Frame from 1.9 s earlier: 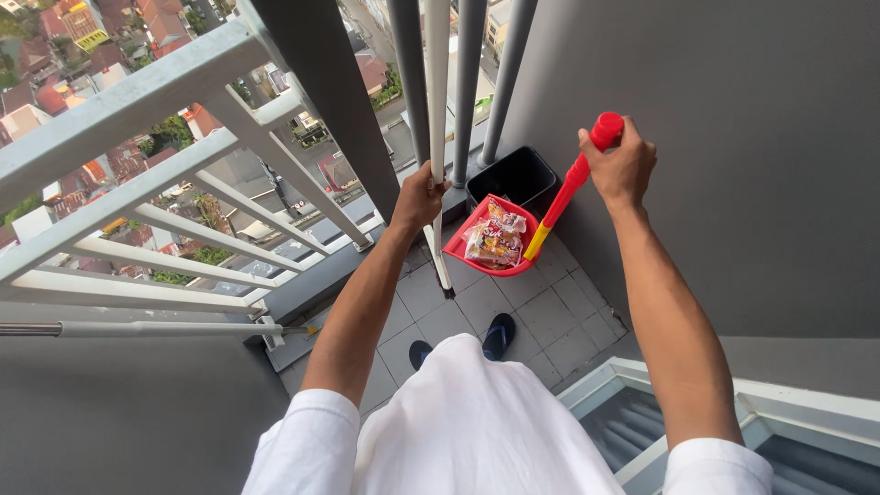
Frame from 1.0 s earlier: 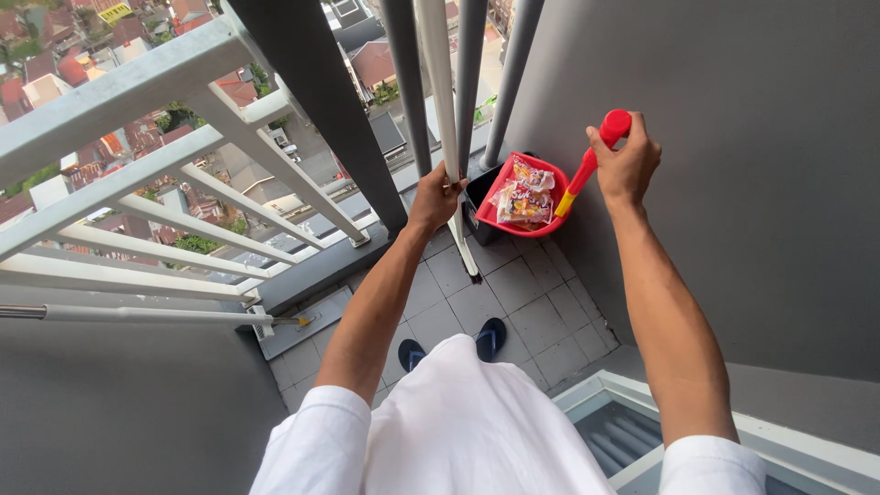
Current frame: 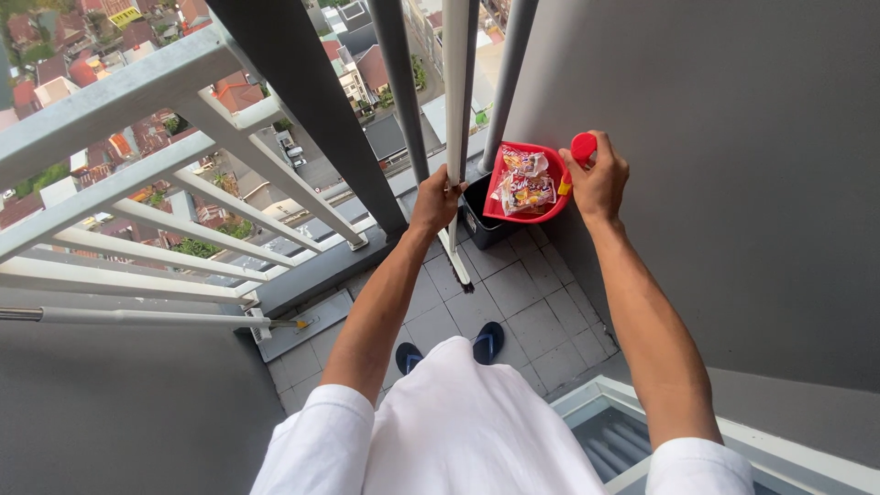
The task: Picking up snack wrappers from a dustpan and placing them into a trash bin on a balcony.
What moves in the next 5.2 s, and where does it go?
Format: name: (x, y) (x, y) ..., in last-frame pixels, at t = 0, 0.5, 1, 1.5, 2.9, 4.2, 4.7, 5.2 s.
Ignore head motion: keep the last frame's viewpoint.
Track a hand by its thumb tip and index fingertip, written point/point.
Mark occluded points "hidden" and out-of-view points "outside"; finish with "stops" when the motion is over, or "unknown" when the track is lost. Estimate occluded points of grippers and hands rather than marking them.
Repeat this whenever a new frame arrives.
red long-handled dustpan: (545, 186) (550, 202) (537, 203) (497, 186) (506, 169) (508, 165) stops
white broom: (455, 151) (460, 137) (457, 138) (448, 124) (439, 116) (450, 101) (453, 81) (452, 81)
pile of snack wrappers: (524, 183) (532, 200) (529, 198) (493, 186) (487, 169) (482, 177) (487, 174) (489, 169)
left hand: (464, 182)/(457, 177) (471, 165)/(464, 154) (471, 160)/(460, 155) (458, 148)/(448, 145) (449, 132)/(446, 114) (466, 103)/(454, 102) (470, 78)/(459, 78) (468, 77)/(454, 81)
right hand: (561, 148)/(581, 140) (557, 134)/(588, 121) (529, 129)/(555, 118) (492, 152)/(511, 138) (499, 169)/(510, 153) (502, 167)/(514, 151) (505, 173)/(516, 156) (499, 190)/(508, 169)

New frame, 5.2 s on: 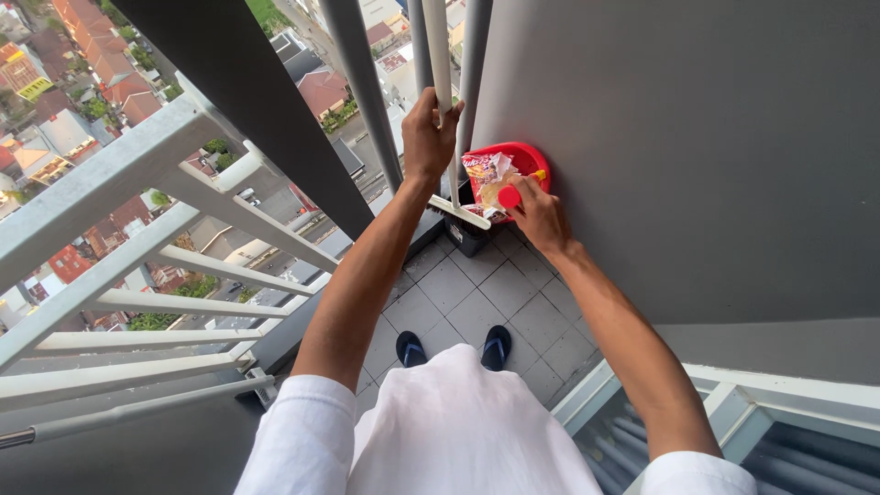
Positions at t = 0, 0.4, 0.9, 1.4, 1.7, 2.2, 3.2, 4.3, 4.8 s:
white broom: (445, 107) (444, 107) (443, 105) (440, 103) (442, 104) (445, 106) (452, 109) (470, 115) (467, 112)
pile of snack wrappers: (491, 184) (494, 183) (494, 182) (492, 183) (491, 180) (489, 176) (487, 189) (489, 190) (470, 221)
left hand: (461, 101)/(447, 107) (461, 102)/(449, 110) (462, 102)/(450, 112) (459, 102)/(446, 107) (462, 100)/(450, 105) (463, 100)/(450, 109) (469, 104)/(455, 112) (488, 115)/(476, 120) (486, 111)/(472, 113)
right hand: (504, 202)/(510, 181) (516, 218)/(520, 192) (530, 220)/(528, 198) (532, 223)/(531, 203) (531, 231)/(527, 215) (535, 238)/(524, 228) (546, 246)/(542, 236) (546, 226)/(546, 208) (551, 241)/(548, 217)

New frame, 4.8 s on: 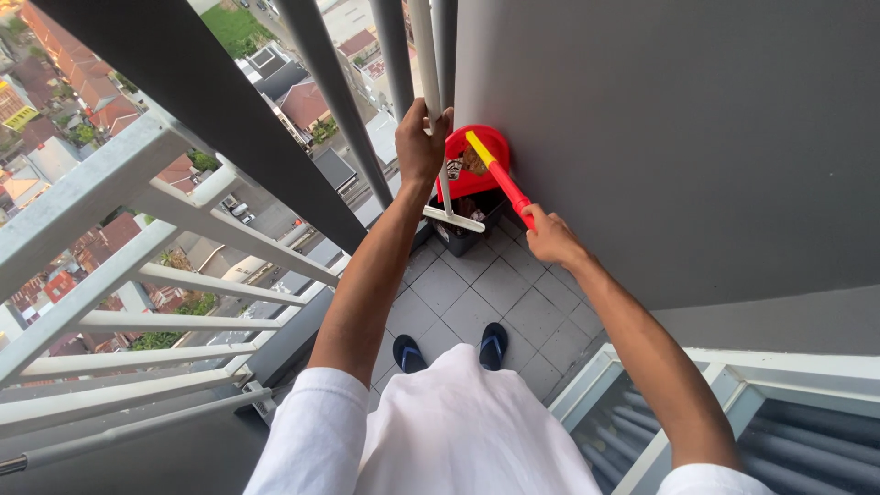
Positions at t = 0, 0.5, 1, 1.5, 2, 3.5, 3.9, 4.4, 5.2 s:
red long-handled dustpan: (478, 159) (470, 164) (468, 180) (458, 169) (469, 161) (457, 190) (452, 187) (449, 181) (417, 220)
white broom: (433, 110) (430, 112) (418, 112) (408, 115) (409, 125) (397, 170) (388, 172) (385, 175) (384, 179)
left hand: (451, 108)/(438, 111) (449, 110)/(438, 112) (435, 108)/(424, 110) (427, 113)/(415, 116) (429, 129)/(417, 127) (419, 171)/(404, 168) (407, 174)/(394, 171) (403, 179)/(388, 181) (400, 187)/(389, 185)
right hand: (530, 233)/(526, 210) (526, 244)/(526, 217) (520, 264)/(520, 235) (500, 289)/(507, 260) (482, 308)/(492, 281) (466, 327)/(475, 297) (462, 326)/(472, 296) (459, 299)/(459, 284) (441, 213)/(446, 206)

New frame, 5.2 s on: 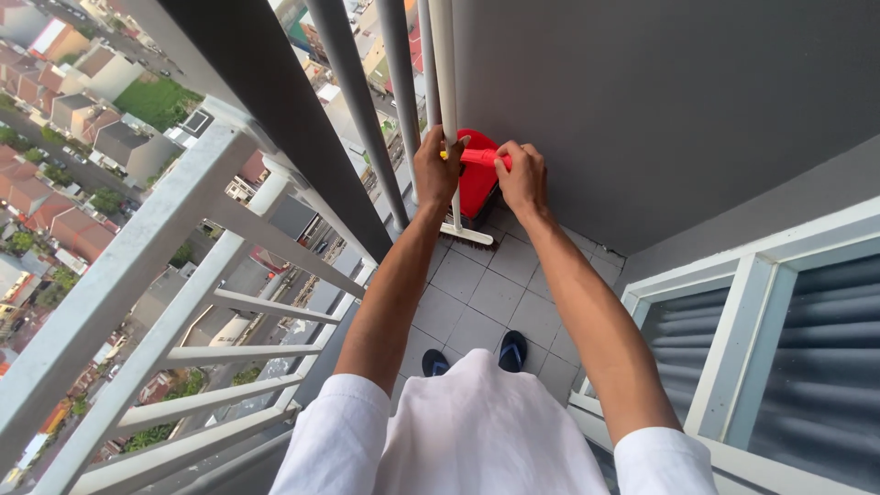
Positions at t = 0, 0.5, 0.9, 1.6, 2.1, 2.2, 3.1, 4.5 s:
red long-handled dustpan: (476, 172) (492, 200) (545, 242) (649, 235) (713, 217) (722, 217) (774, 182) (779, 170)
white broom: (448, 132) (471, 138) (511, 142) (579, 160) (614, 167) (617, 167) (661, 174) (707, 190)
left hand: (465, 136)/(453, 137) (487, 139)/(477, 137) (523, 152)/(509, 150) (586, 177)/(571, 177) (620, 181)/(605, 179) (626, 181)/(608, 181) (655, 196)/(643, 190) (702, 209)/(688, 204)
right hand: (497, 159)/(501, 151) (514, 132)/(527, 119) (563, 147)/(575, 133) (626, 203)/(635, 190) (681, 199)/(694, 192) (691, 200)/(705, 193) (732, 197)/(750, 196) (729, 194)/(744, 192)

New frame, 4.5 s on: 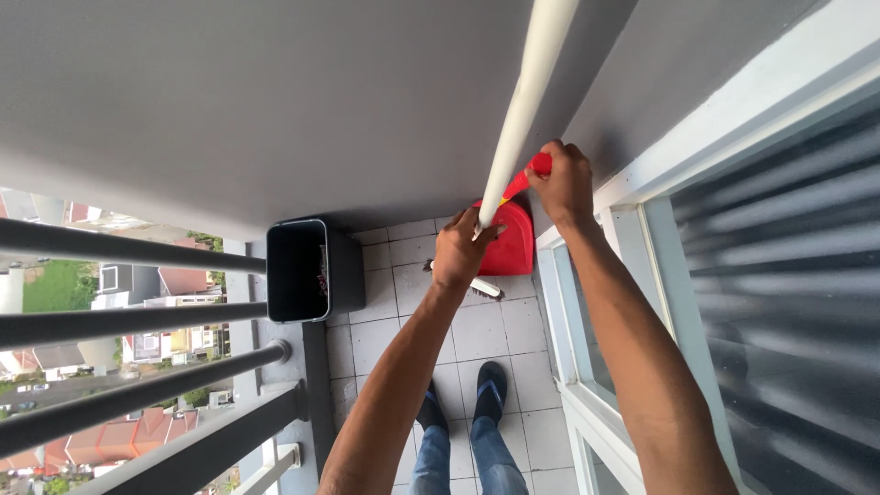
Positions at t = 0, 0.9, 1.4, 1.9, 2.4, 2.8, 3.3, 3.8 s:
red long-handled dustpan: (507, 238) (510, 217) (527, 225) stops
white broom: (494, 195) (500, 190) (514, 190) (535, 187) (548, 161) (548, 151) (559, 147) (568, 149)
left hand: (503, 227)/(486, 226) (514, 218)/(493, 215) (522, 216)/(503, 211) (547, 200)/(529, 198) (537, 181)/(534, 162) (548, 163)/(543, 147) (560, 159)/(556, 143) (565, 179)/(558, 144)
right hand: (528, 168)/(542, 157) (518, 174)/(529, 155) (516, 228)/(509, 212) (523, 221)/(526, 212) (525, 192)/(532, 178) (524, 177)/(539, 170) (540, 176)/(553, 165) (553, 168)/(567, 164)

